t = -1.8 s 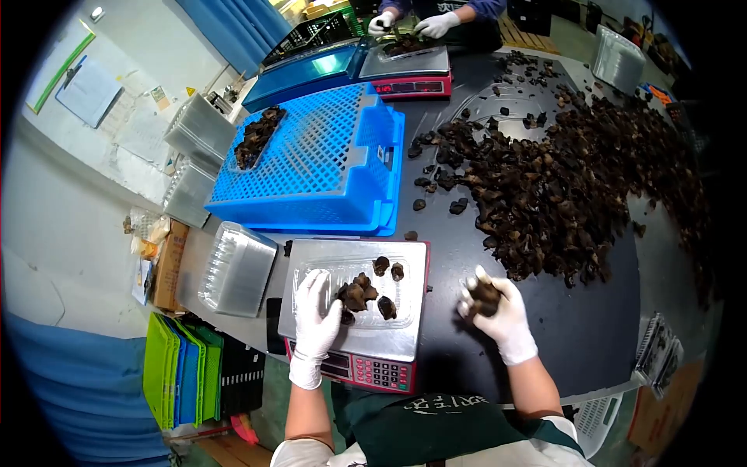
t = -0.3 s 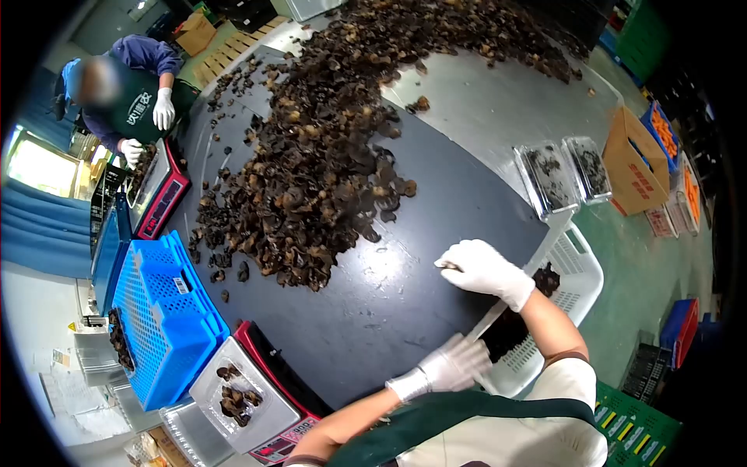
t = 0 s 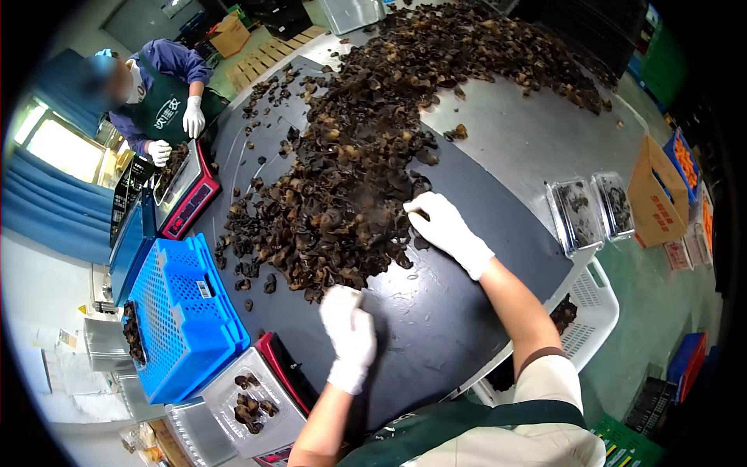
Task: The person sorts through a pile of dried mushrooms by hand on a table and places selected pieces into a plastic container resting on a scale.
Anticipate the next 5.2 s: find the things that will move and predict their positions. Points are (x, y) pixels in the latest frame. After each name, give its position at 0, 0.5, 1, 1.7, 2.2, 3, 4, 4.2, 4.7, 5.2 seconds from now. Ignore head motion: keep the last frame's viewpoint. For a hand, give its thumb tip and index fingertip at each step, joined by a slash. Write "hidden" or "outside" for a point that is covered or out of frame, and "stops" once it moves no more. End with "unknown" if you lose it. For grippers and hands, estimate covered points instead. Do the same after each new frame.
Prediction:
left hand: (358, 312)/(360, 293) (358, 316)/(343, 302) (374, 338)/(368, 320) (372, 376)/(367, 363) (362, 382)/(351, 367) (376, 369)/(370, 351) (366, 376)/(357, 358) (362, 366)/(356, 350) (338, 361)/(342, 361) (350, 380)/(347, 366)
right hand: (410, 217)/(410, 210) (379, 307)/(369, 276) (394, 346)/(381, 319) (390, 393)/(378, 371) (482, 372)/(486, 361) (447, 363)/(444, 349) (470, 346)/(478, 342) (413, 321)/(410, 300) (390, 383)/(384, 377) (372, 400)/(366, 388)

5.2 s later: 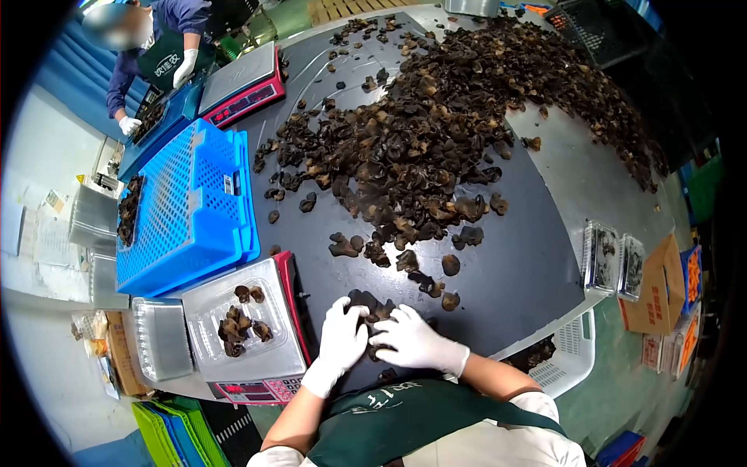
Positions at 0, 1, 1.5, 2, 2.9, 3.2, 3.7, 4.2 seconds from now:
small dark mushroom scrap: hidden hidden hidden hidden (457, 311) (501, 326) hidden hidden
left hand: (362, 328)/(364, 312) (357, 250)/(358, 239) (369, 249)/(361, 228) (355, 329)/(373, 316) (373, 330)/(380, 318) (378, 332)/(372, 317) (392, 302)/(388, 279) (365, 367)/(361, 350)
right hand: (379, 355)/(376, 340) (527, 338)/(522, 345) (476, 291)/(476, 274) (397, 359)/(390, 349) (457, 314)/(458, 310) (504, 329)/(502, 325) (464, 330)/(468, 306) (417, 375)/(409, 358)

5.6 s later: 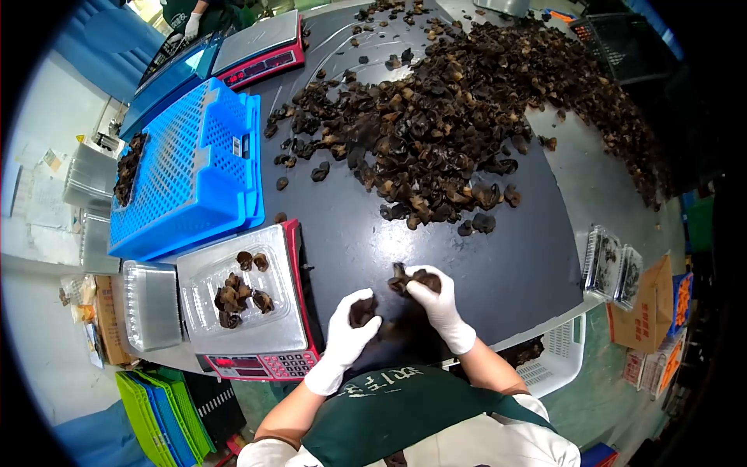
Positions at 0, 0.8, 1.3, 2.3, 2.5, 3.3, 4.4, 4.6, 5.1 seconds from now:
large handful of dried mushrooms: (414, 281) (341, 266) (361, 277) (383, 286) (351, 269) (253, 291) hidden hidden hidden
small clump of dried mushrooms: (363, 312) (219, 295) (199, 299) (199, 299) (199, 299) hidden hidden hidden hidden
few dark mushroom pieces: hidden hidden hidden (318, 295) (221, 307) hidden hidden hidden hidden
brown dried mushroom piece: hidden (378, 337) (378, 337) (378, 337) (378, 337) hidden (413, 307) (404, 293) hidden
left hand: (380, 319)/(369, 295) (238, 297)/(218, 274) (327, 303)/(320, 282) (327, 293)/(325, 281) (229, 298)/(220, 289) (360, 361)/(352, 329) (391, 293)/(394, 290) (346, 320)/(349, 315) (216, 323)/(205, 304)
right hand: (407, 285)/(407, 274) (332, 243)/(317, 243) (361, 254)/(342, 251) (380, 264)/(362, 265) (338, 255)/(328, 247) (335, 316)/(315, 316) (420, 312)/(412, 301) (403, 294)/(397, 287) (242, 317)/(215, 298)

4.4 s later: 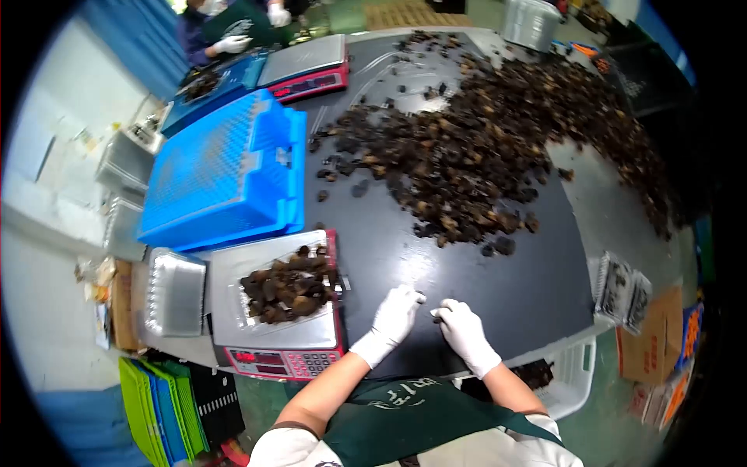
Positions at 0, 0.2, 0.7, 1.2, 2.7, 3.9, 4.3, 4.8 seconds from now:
brown dried mushroom piece: (438, 316) (432, 299) hidden hidden hidden hidden hidden hidden
left hand: (417, 303)/(420, 301) (379, 318)/(383, 313) (247, 314)/(239, 295) (236, 318)/(225, 299) (312, 313)/(279, 256) (299, 305)/(295, 283) (297, 309)/(291, 279) (292, 305)/(288, 282)
right hand: (442, 324)/(436, 313) (429, 303)/(424, 296) (277, 310)/(253, 289) (309, 271)/(309, 259) (574, 329)/(554, 336) (328, 265)/(328, 258) (336, 303)/(346, 289) (334, 287)/(336, 280)

